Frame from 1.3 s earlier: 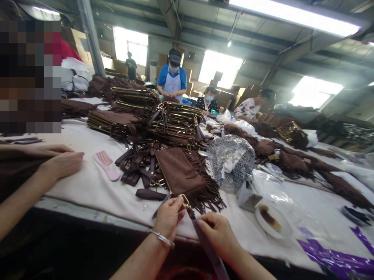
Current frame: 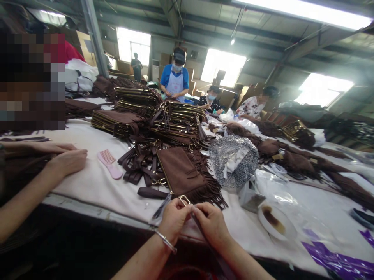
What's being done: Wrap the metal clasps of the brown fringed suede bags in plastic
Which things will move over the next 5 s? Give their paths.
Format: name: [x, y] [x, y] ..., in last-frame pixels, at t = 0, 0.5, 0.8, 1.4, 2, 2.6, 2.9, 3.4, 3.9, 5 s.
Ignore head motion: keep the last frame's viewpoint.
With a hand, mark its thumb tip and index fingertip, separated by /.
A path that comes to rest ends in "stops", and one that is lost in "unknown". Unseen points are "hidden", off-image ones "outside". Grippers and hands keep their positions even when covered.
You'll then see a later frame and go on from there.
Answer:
clear plastic sleeve: [208, 241] [205, 238] [205, 236] [200, 232] [188, 226] [189, 228] [190, 231] [194, 238] [191, 236] [187, 235]
left hand: [194, 205]/[188, 207] [183, 196]/[182, 202] [187, 199]/[188, 204] [183, 204]/[185, 208] [169, 197]/[171, 201] [186, 212]/[188, 224] [184, 207]/[187, 212] [181, 201]/[186, 204] [180, 201]/[185, 205] unknown
right hand: [195, 208]/[192, 210] [193, 204]/[190, 209] [189, 196]/[187, 201] [185, 196]/[184, 197] [192, 242]/[193, 249] [187, 225]/[188, 230] [190, 245]/[190, 247] [204, 258]/[201, 275] [192, 243]/[195, 249] [187, 246]/[190, 255]

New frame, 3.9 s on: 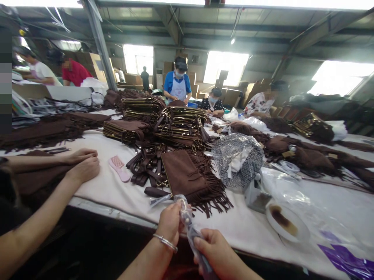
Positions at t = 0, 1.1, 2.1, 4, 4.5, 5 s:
brown fringed suede bag: [187, 177] [186, 178] [178, 180] hidden hidden [183, 181]
clear plastic sleeve: [192, 233] [188, 232] [153, 231] hidden hidden [166, 217]
piece of clear tape: hidden hidden hidden hidden [267, 193] [245, 209]
right hand: [192, 239]/[196, 245] [188, 241]/[191, 251] [158, 227]/[162, 229] [273, 183]/[272, 190] [272, 195]/[269, 199] [246, 212]/[250, 223]

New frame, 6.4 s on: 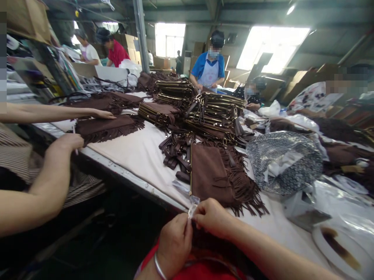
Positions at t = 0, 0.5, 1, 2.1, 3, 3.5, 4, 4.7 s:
brown fringed suede bag: [215, 176] [218, 175] [218, 176] [215, 181] [212, 181] [212, 181] [215, 182] [220, 183]
clear plastic sleeve: [192, 212] [198, 215] [188, 240] [196, 236] [195, 240] [193, 241] [198, 233] [203, 222]
left hand: [189, 222]/[193, 227] [197, 222]/[198, 232] [195, 224]/[193, 236] [192, 224]/[194, 242] [197, 225]/[197, 238] [191, 229]/[190, 238] [196, 244]/[197, 246] [202, 252]/[208, 243]
right hand: [198, 220]/[197, 227] [200, 226]/[198, 233] [199, 223]/[197, 231] [200, 237]/[197, 236] [199, 239]/[191, 230] [196, 238]/[191, 232] [193, 245]/[194, 239] [203, 217]/[197, 228]

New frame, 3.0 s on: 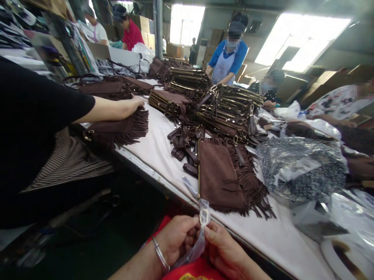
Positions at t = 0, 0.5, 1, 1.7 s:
brown fringed suede bag: [223, 177] [223, 177] [225, 178] [230, 180]
clear plastic sleeve: [200, 232] [198, 232] [203, 226] [209, 216]
left hand: [203, 218]/[202, 230] [197, 221]/[195, 229] [200, 236]/[201, 237] [207, 245]/[213, 237]
right hand: [206, 232]/[196, 221] [202, 231]/[196, 223] [198, 236]/[199, 230] [210, 211]/[202, 221]

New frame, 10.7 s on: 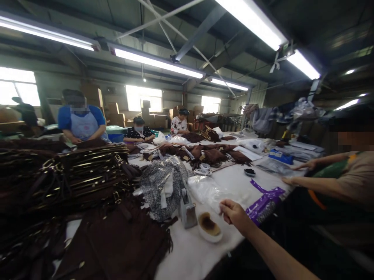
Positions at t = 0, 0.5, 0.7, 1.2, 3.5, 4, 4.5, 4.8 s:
brown fringed suede bag: [120, 245] [120, 245] [116, 257] [117, 258] hidden [117, 259] stops
clear plastic sleeve: [219, 210] outside outside outside hidden hidden hidden hidden
small clear plastic sleeve: hidden hidden hidden hidden [211, 206] outside outside outside
right hand: [221, 205]/[220, 212] [149, 279]/outside outside outside [217, 209]/[221, 217] outside outside outside

